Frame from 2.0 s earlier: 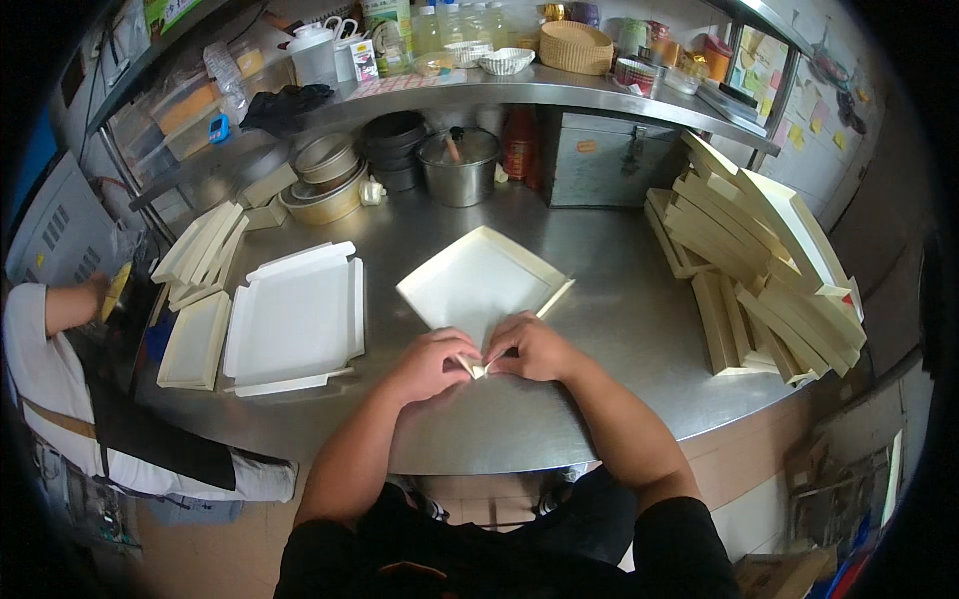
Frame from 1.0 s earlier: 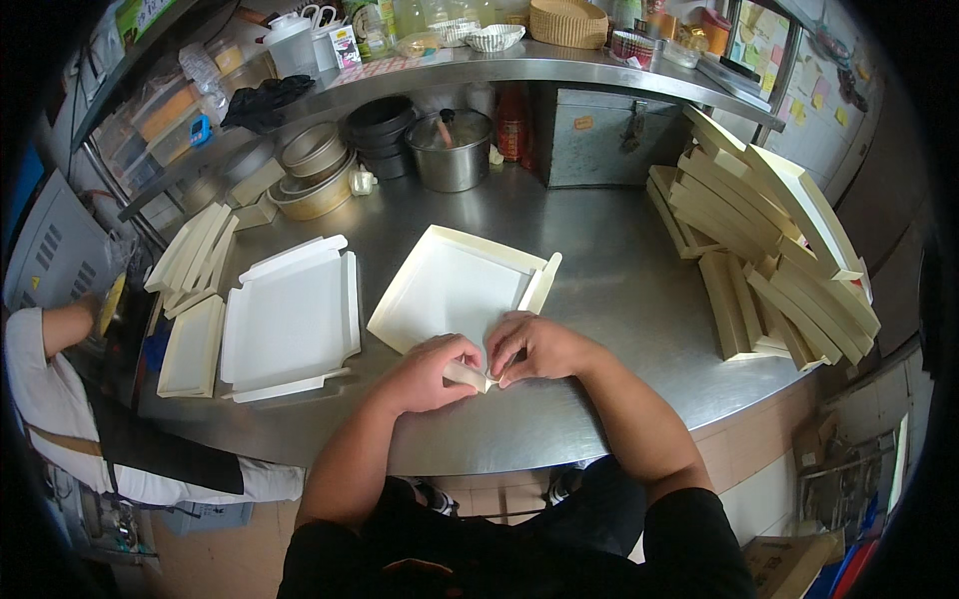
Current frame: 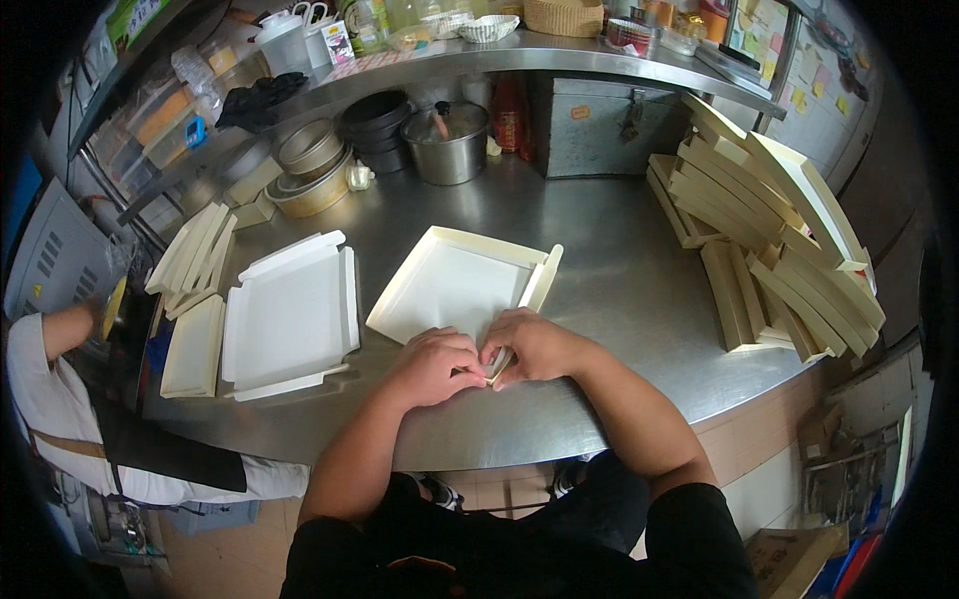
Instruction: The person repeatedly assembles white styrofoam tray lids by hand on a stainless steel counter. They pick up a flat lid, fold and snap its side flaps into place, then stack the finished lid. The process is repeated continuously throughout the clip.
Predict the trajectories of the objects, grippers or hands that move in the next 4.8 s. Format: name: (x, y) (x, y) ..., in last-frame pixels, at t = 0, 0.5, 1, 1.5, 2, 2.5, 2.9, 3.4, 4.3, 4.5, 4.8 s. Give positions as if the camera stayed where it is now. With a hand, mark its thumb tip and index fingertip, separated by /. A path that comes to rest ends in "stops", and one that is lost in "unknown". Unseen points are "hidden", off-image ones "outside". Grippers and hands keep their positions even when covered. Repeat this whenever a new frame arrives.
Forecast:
white and cream foldable tray lid: (465, 297) (461, 299) (461, 301) (474, 288) (465, 282) (458, 284) (445, 283) (457, 278) (464, 289) stops
left hand: (480, 385)/(475, 376) (479, 389)/(477, 382) (479, 398)/(469, 382) (480, 374)/(473, 363) (457, 348)/(457, 343) (494, 362)/(473, 343) (480, 342)/(457, 340) (476, 376)/(468, 368) (475, 378)/(463, 370) stops
right hand: (499, 390)/(489, 361) (499, 391)/(491, 362) (500, 393)/(494, 373) (498, 375)/(492, 353) (507, 348)/(500, 334) (517, 348)/(498, 322) (497, 346)/(493, 312) (495, 369)/(485, 342) (496, 389)/(493, 366) (495, 390)/(492, 369) (493, 393)/(491, 375)

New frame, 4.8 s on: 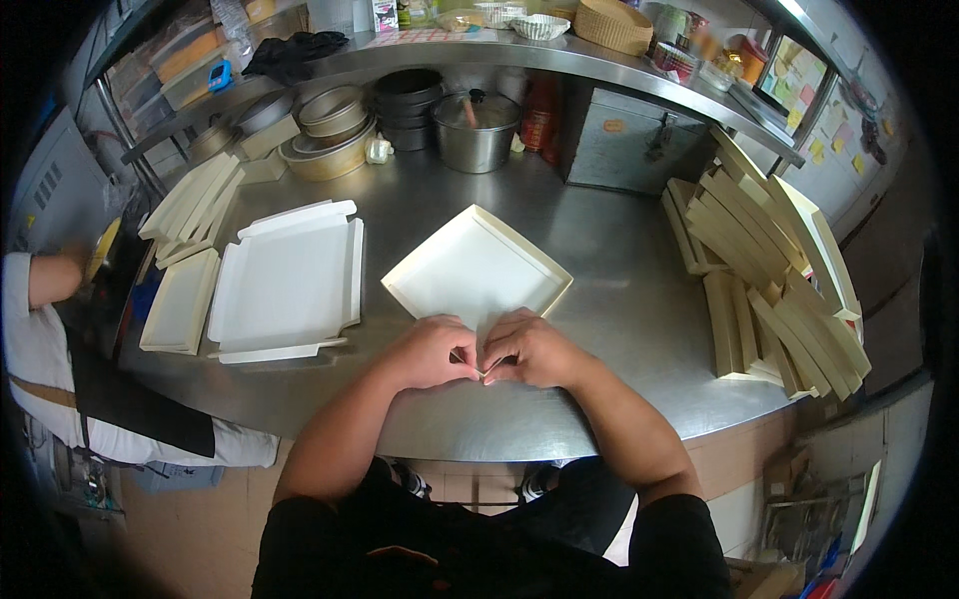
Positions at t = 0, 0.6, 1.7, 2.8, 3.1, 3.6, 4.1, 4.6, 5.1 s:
white and cream foldable tray lid: (477, 283) (488, 261) (181, 296) stops
white and cream foldable tray lid: (286, 282) (286, 282) (287, 273) (498, 234) (510, 243) (529, 245) (516, 244) (496, 262) (491, 263)
left hand: (473, 376)/(466, 364) (484, 338)/(475, 331) (288, 344)/(287, 330) (461, 292)/(455, 286) (476, 305)/(474, 301) (466, 298)/(469, 287) (473, 324)/(478, 305) (478, 359)/(486, 330) (477, 353)/(476, 343)
right hand: (490, 387)/(491, 369) (530, 308)/(533, 289) (521, 297)/(522, 291) (517, 291)/(516, 287) (505, 307)/(502, 299) (499, 312)/(492, 306) (494, 322)/(489, 316) (492, 352)/(491, 336) (499, 353)/(493, 324)

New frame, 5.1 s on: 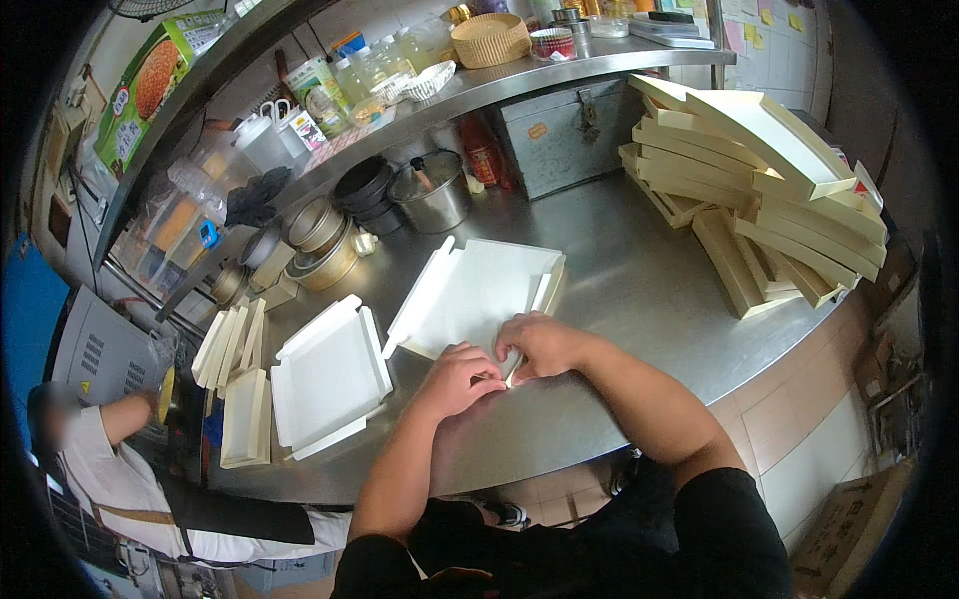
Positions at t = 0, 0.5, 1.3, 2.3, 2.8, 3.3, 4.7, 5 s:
white and cream foldable tray lid: (478, 305) (477, 306) (478, 291) (518, 294) (513, 295) (507, 314) (496, 312) (500, 308)
left hand: (498, 386)/(494, 378) (501, 392)/(488, 377) (474, 353)/(476, 351) (512, 378)/(495, 361) (493, 374)/(483, 372) (475, 389)/(475, 367) (498, 409)/(499, 398) (496, 403)/(494, 388)
right hand: (518, 379)/(504, 356) (519, 387)/(507, 374) (517, 350)/(517, 341) (506, 359)/(503, 353) (524, 361)/(524, 351) (526, 399)/(521, 385) (525, 397)/(517, 388) (519, 391)/(512, 381)

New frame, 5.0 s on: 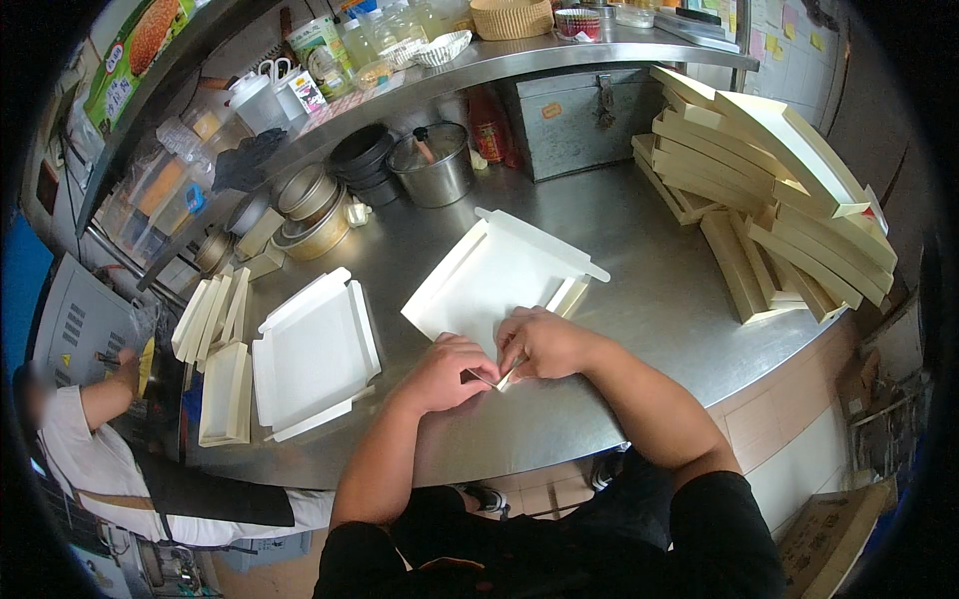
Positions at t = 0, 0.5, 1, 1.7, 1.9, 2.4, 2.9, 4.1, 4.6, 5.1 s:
white and cream foldable tray lid: (499, 291) (509, 278) (507, 290) (483, 267) (478, 259) (478, 260) (506, 257) (471, 292) (457, 299) (459, 301)
left hand: (490, 390)/(488, 374) (498, 376)/(487, 354) (456, 348)/(462, 338) (457, 326)/(447, 302) (457, 313)/(453, 300) (453, 308)/(448, 310) (481, 332)/(490, 317) (482, 362)/(483, 344) (481, 387)/(485, 365) (488, 378)/(488, 354)
right hand: (514, 379)/(507, 368) (513, 369)/(500, 364) (520, 354)/(533, 348) (534, 311)/(540, 280) (540, 278)/(546, 266) (529, 282)/(545, 277) (514, 312)/(512, 305) (506, 370)/(503, 358) (516, 372)/(510, 359) (511, 375)/(506, 363)

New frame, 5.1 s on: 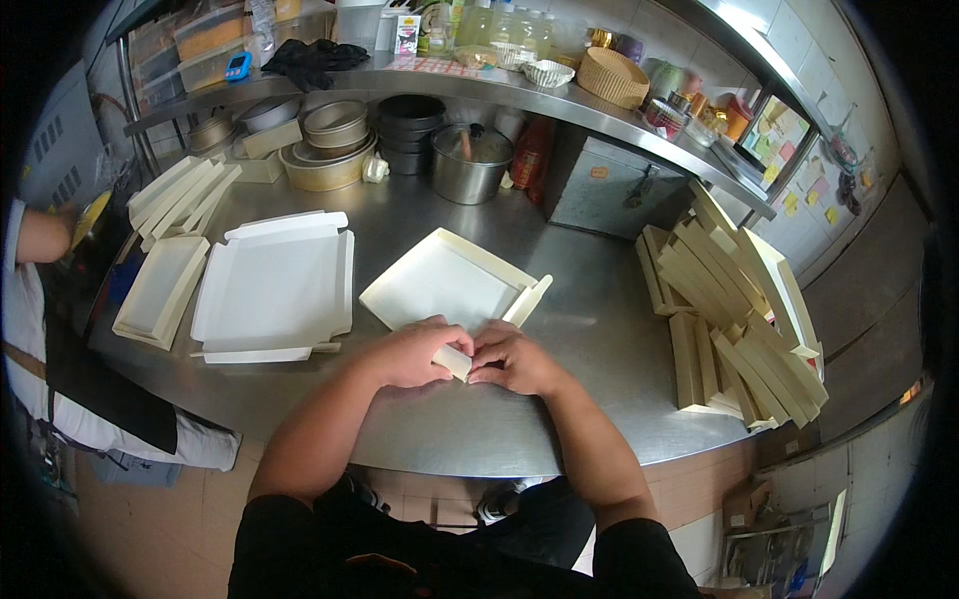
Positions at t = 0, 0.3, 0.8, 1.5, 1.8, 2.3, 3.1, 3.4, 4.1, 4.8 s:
white and cream foldable tray lid: (451, 297) (460, 297) (464, 298) (479, 291) (467, 282) (490, 281) (492, 300) (485, 300) (470, 308) (483, 302)
left hand: (450, 379)/(458, 356) (458, 372)/(466, 360) (458, 382)/(453, 369) (418, 321)/(432, 313) (440, 329)/(448, 329) (474, 337)/(463, 332) (459, 368)/(464, 340) (456, 371)/(454, 352) (447, 394)/(449, 367) (457, 389)/(457, 369)
right hand: (472, 383)/(471, 371) (471, 383)/(479, 366) (472, 386)/(477, 367) (485, 379)/(491, 329) (498, 352)/(485, 331) (492, 345)/(498, 322) (477, 385)/(469, 357) (471, 388)/(474, 374) (470, 404)/(475, 389) (465, 385)/(467, 362)

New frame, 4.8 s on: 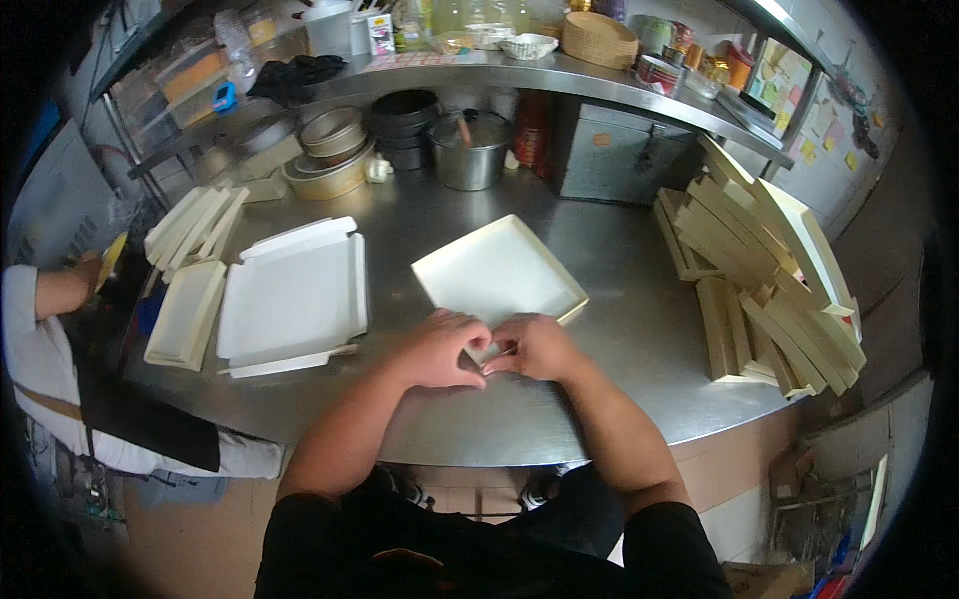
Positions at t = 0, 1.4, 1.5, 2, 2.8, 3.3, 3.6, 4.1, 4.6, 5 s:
white and cream foldable tray lid: (499, 286) (181, 311) stops
white and cream foldable tray lid: (292, 298) (295, 288) (293, 289) (309, 259) (478, 260) (500, 259) (528, 255) (511, 253) (487, 272) (472, 283)
left hand: (480, 377)/(479, 357) (301, 353)/(301, 339) (295, 352)/(295, 340) (305, 287)/(303, 281) (470, 322)/(472, 310) (480, 325)/(476, 321) (471, 315)/(479, 314) (485, 319)/(485, 311) (490, 359)/(498, 341) (491, 375)/(492, 349)
right hand: (489, 372)/(489, 348) (521, 298)/(520, 293) (517, 299)/(516, 293) (518, 295)/(517, 288) (490, 325)/(491, 306) (492, 327)/(490, 317) (515, 317)/(510, 309) (506, 317)/(503, 309) (506, 355)/(503, 344) (502, 371)/(496, 341)

